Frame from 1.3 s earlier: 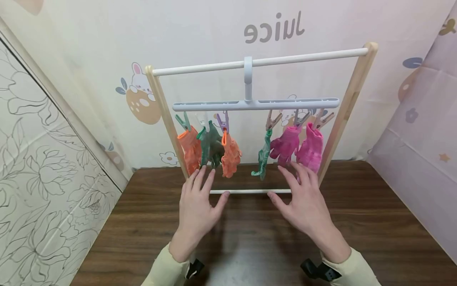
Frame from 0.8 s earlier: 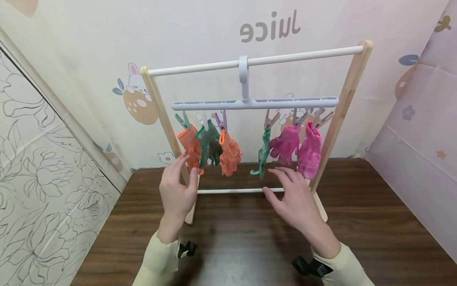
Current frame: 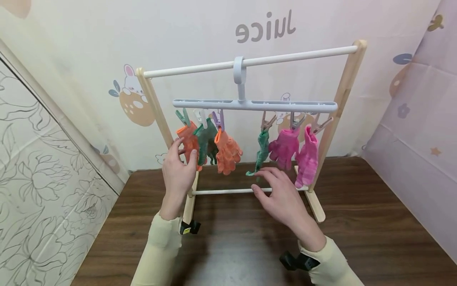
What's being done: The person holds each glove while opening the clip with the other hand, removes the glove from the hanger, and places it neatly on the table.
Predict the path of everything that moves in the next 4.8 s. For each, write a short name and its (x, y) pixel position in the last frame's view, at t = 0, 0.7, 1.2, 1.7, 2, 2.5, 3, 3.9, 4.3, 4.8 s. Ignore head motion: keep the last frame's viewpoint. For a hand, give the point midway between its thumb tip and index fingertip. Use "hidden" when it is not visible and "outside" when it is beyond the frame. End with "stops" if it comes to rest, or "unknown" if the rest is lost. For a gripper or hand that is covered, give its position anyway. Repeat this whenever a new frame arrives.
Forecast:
orange glove: (189, 143) (192, 136) (195, 130) (198, 135) (194, 145) (191, 159) (191, 161) (195, 164) (192, 164) (199, 179)
left hand: (195, 144) (197, 134) (199, 128) (206, 138) (201, 144) (194, 156) stops
right hand: (261, 182) (261, 182) (276, 175) (279, 174) (278, 175) (279, 175) (275, 175) (217, 152) (199, 142) (185, 138)

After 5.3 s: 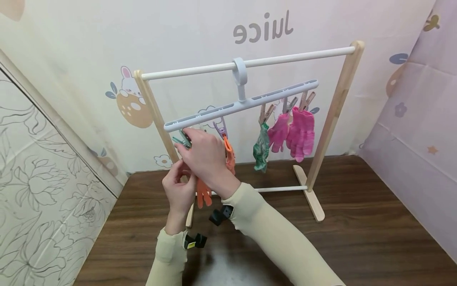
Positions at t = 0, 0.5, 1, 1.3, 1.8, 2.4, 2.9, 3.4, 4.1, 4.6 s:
orange glove: (204, 191) (203, 189) (201, 182) (202, 180) (201, 192) (189, 226) (195, 248) (199, 257) stops
pale blue clip hanger: (243, 105) (247, 104) (255, 103) (257, 103) (261, 102) (264, 102) stops
left hand: (199, 164) (201, 164) (198, 163) (200, 165) (196, 180) (185, 205) (194, 224) (202, 243) (196, 245) (197, 240)
right hand: (185, 138) (187, 136) (194, 136) (196, 137) (198, 132) (199, 132) stops

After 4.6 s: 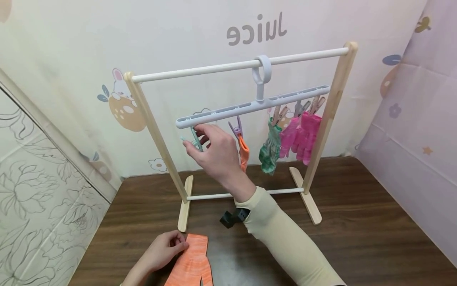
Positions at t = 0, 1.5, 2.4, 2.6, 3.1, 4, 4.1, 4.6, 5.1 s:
green glove: hidden hidden hidden hidden hidden (217, 165) (217, 167) (218, 174) (220, 179)
left hand: (193, 245) (209, 172) (215, 156) (217, 156) (218, 157) (219, 155) (220, 155) (222, 158) (224, 160)
right hand: (195, 136) (195, 134) (194, 133) (194, 133) (194, 134) (215, 131) stops

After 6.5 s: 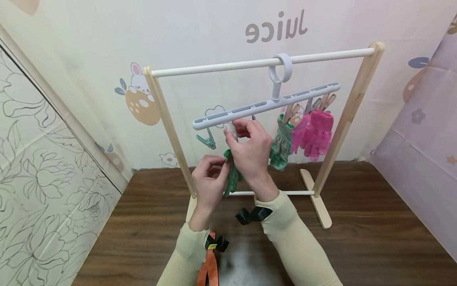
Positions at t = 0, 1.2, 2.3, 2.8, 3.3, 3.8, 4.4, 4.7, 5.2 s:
green glove: (231, 175) (226, 185) (226, 223) (230, 240) (233, 252) (232, 259) (233, 263) stops
left hand: (234, 160) (223, 177) (222, 214) (223, 225) (228, 232) (229, 239) (225, 246) stops

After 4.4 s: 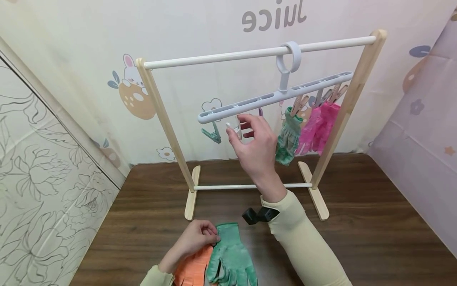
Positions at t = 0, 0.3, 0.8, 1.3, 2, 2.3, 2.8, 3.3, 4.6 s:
orange glove: hidden hidden hidden (257, 161) (257, 161) (257, 161) (257, 161) (257, 161) (251, 153)
left hand: (224, 239) (224, 239) (224, 239) (225, 238) (225, 237) (226, 236) (227, 223) (239, 189) (265, 152)
right hand: (239, 122) (240, 123) (242, 124) (247, 123) (260, 114) stops

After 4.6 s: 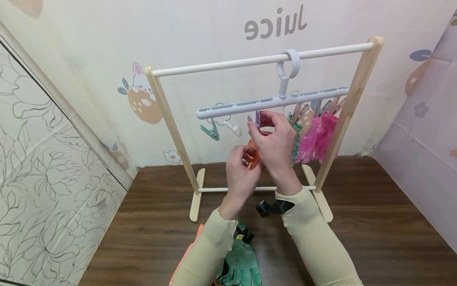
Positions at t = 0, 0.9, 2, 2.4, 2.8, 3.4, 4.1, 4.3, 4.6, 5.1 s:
orange glove: (253, 155) (254, 157) (254, 188) (251, 196) (251, 210) (256, 231) (261, 244) (266, 249) (266, 255) (265, 257)
left hand: (267, 154) (259, 155) (257, 177) (253, 185) (254, 197) (258, 215) (259, 225) (262, 230) (264, 237) (261, 239)
right hand: (261, 116) (267, 117) (270, 118) (271, 119) (268, 120) (260, 122) stops

